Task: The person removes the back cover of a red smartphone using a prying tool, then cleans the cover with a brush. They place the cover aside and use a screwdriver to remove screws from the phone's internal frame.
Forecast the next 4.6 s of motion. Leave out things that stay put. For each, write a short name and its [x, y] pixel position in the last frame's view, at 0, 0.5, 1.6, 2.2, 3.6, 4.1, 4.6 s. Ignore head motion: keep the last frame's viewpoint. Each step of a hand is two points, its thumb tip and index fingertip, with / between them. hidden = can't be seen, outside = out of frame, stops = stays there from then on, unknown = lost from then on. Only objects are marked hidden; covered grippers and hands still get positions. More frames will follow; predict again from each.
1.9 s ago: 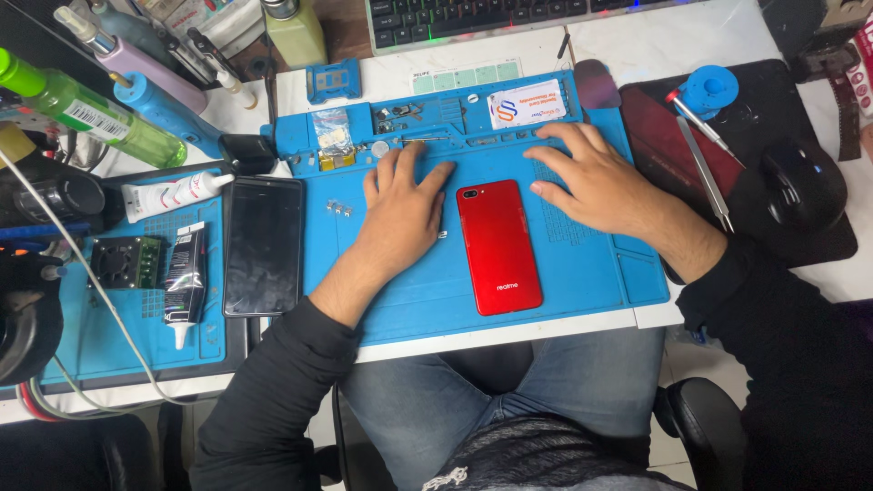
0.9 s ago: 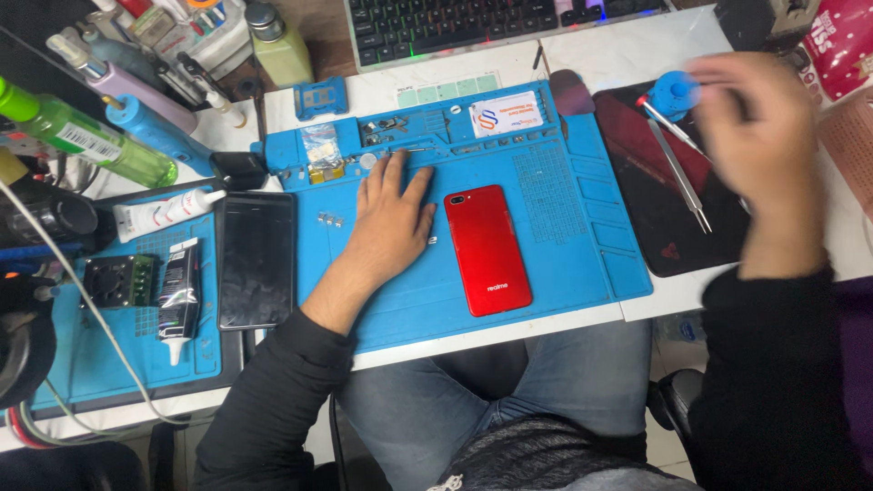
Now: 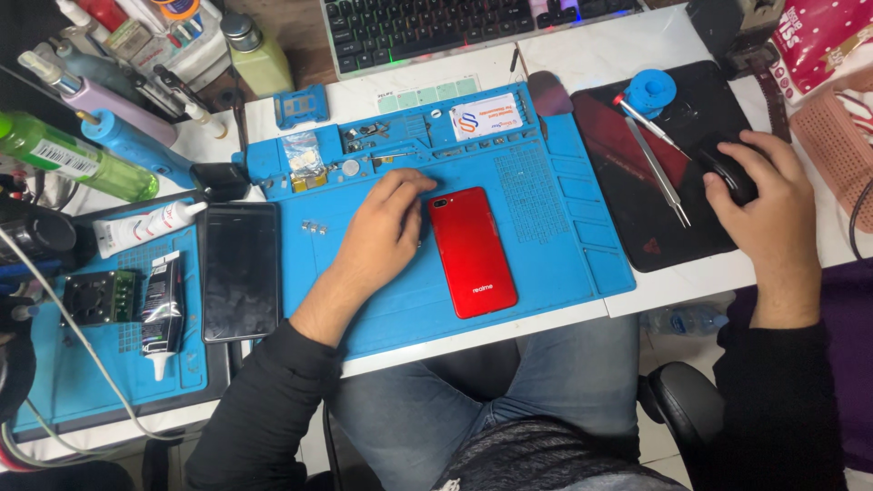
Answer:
red smartphone: [472, 252] [472, 252] [454, 246] [420, 245] [425, 237] [435, 272] [457, 266]
red phone back cover: [472, 252] [472, 252] [454, 246] hidden hidden [435, 272] [457, 266]
black computer mouse: [730, 173] [727, 171] [704, 182] [715, 185] hidden [709, 200] [709, 200]
left hand: [415, 210]/[432, 187] [449, 252]/[414, 220] [475, 266]/[408, 197] [379, 247]/[431, 202] [381, 248]/[441, 195] [445, 306]/[409, 210] [477, 282]/[424, 213]
right hand: [716, 180]/[730, 158] [713, 182]/[727, 160] [685, 191]/[703, 162] [700, 196]/[715, 167] [603, 121]/[598, 101] [515, 57]/[518, 58] [492, 217]/[503, 209]

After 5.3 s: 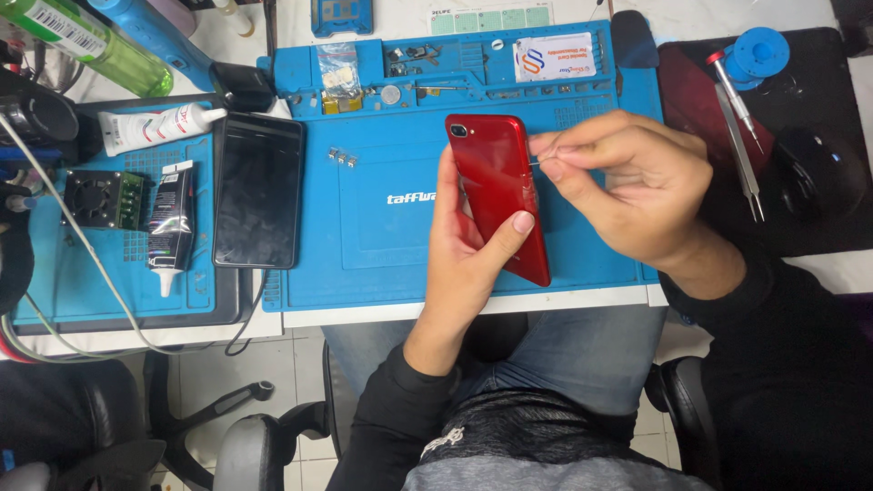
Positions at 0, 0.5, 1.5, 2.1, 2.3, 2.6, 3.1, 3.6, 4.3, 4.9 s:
red smartphone: [498, 198] [498, 197] [497, 222] [487, 214] [491, 202] [506, 157] [520, 135] [516, 136] [521, 136] [549, 95]
left hand: [525, 218]/[460, 139] [527, 214]/[459, 140] [459, 179]/[519, 172] [432, 186]/[503, 163] [433, 181]/[502, 154] [467, 131]/[482, 101] [463, 92]/[474, 79] [464, 102]/[471, 83] [457, 84]/[467, 84] [446, 104]/[442, 95]

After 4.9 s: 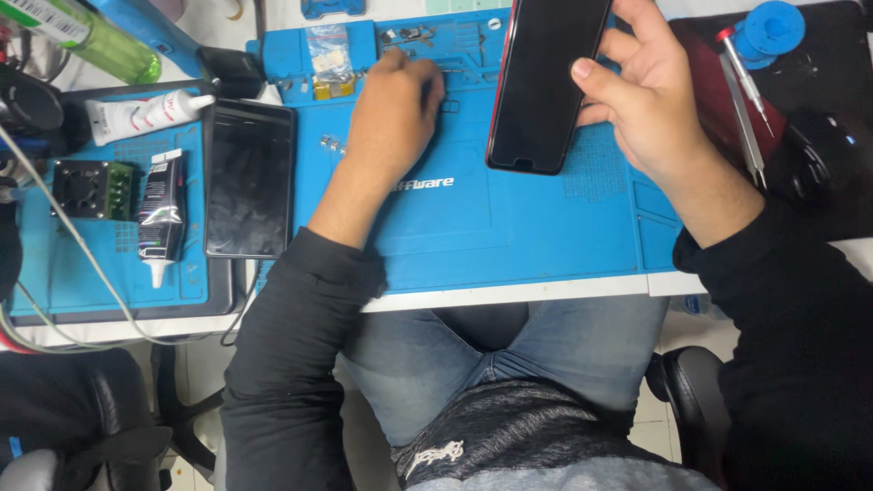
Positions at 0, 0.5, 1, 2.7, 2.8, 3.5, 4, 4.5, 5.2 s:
red smartphone: [547, 78] [531, 85] [531, 84] [498, 209] [497, 208] [476, 198] [465, 204] [466, 202] [477, 203]
red phone back cover: hidden hidden hidden [498, 193] [497, 190] [478, 183] [465, 192] [466, 191] [471, 188]
thin metal prying tool: hidden hidden hidden hidden hidden [549, 163] [547, 185] [541, 186] [503, 188]
left hand: [441, 89]/[437, 79] [491, 84]/[493, 34] [487, 83]/[484, 53] [465, 198]/[453, 183] [463, 196]/[450, 178] [425, 181]/[420, 183] [417, 187]/[410, 190] [415, 187]/[410, 194] [432, 185]/[430, 193]
right hand: [583, 67]/[591, 1] [565, 85]/[577, 5] [556, 84]/[585, 17] unknown

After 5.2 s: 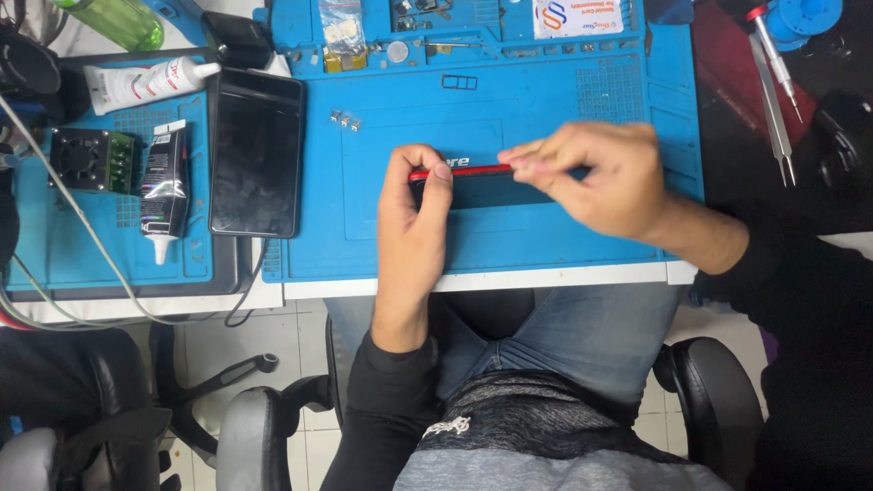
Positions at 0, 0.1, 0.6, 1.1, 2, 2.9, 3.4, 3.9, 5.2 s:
red smartphone: [491, 185] [488, 185] [501, 181] [506, 182] [484, 187] [516, 182] [525, 181] [531, 181] [565, 185]
red phone back cover: [486, 169] [483, 169] [498, 169] [504, 170] [478, 175] [516, 167] [525, 165] [532, 166] [563, 170]
thin metal prying tool: [518, 170] [512, 171] [533, 139] [521, 167] [493, 186] [567, 172] [569, 167] [566, 173] [601, 163]
left hand: [445, 166]/[442, 174] [447, 168]/[445, 173] [413, 163]/[434, 167] [419, 165]/[436, 171] [449, 177]/[462, 180] [551, 193]/[477, 136] [559, 192]/[493, 135] [567, 195]/[509, 132] [559, 203]/[532, 151]
right hand: [523, 169]/[539, 171] [521, 182]/[530, 181] [543, 152]/[539, 138] [530, 175]/[536, 164] [497, 196]/[504, 188] [576, 170]/[593, 165] [575, 166]/[589, 163] [585, 163]/[600, 160] [619, 152]/[631, 150]

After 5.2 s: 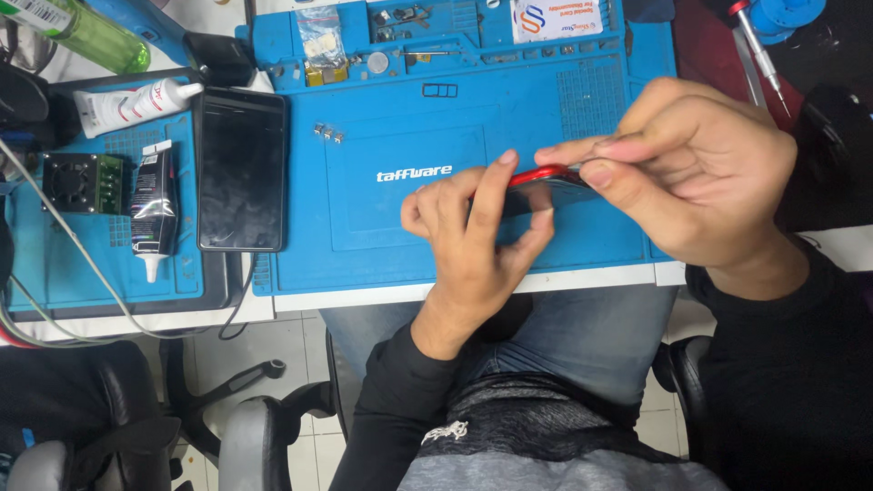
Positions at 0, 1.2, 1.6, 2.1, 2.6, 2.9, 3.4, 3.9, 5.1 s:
red smartphone: [548, 188] [492, 187] [483, 189] [482, 193] [473, 195] [475, 194] [482, 199] [506, 201] [506, 192]
red phone back cover: [546, 173] [488, 173] [480, 181] [476, 187] [471, 190] [474, 190] [482, 193] [506, 194] [506, 179]
thin metal prying tool: [578, 166] [542, 162] [523, 176] [497, 187] [485, 201] [506, 201] [545, 201] [538, 188] [537, 188]
left hand: [545, 205]/[511, 156] [463, 215]/[424, 139] [465, 200]/[446, 186] [485, 199]/[463, 181] [487, 203]/[473, 179] [496, 207]/[485, 180] [574, 211]/[436, 169] [549, 193]/[468, 164] [562, 189]/[465, 141]
right hand: [597, 155]/[607, 152] [553, 160]/[557, 164] [529, 173]/[536, 174] [514, 187]/[511, 178] [490, 205]/[494, 197] [494, 208]/[487, 196] [542, 199]/[569, 192] [538, 183]/[552, 185] [540, 199]/[539, 188]

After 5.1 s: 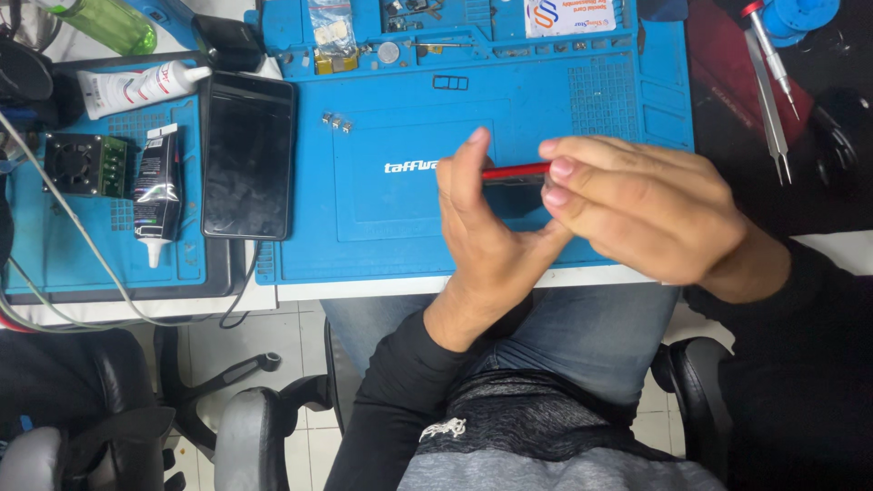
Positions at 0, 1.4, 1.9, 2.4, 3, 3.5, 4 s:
red smartphone: [516, 185] [505, 198] [484, 189] [479, 192] [464, 190] [480, 189] [482, 195]
red phone back cover: [516, 172] [498, 198] [491, 183] [557, 146] [595, 128] [566, 152] [563, 153]
left hand: [571, 185]/[478, 132] [452, 160]/[507, 109] [446, 164]/[472, 116] [425, 172]/[481, 142] [426, 158]/[440, 126] [469, 164]/[421, 99] [474, 189]/[425, 108]
right hand: [551, 193]/[551, 181] outside [500, 249]/[495, 126] [590, 193]/[562, 96] [595, 120]/[616, 30] [566, 132]/[593, 58] unknown

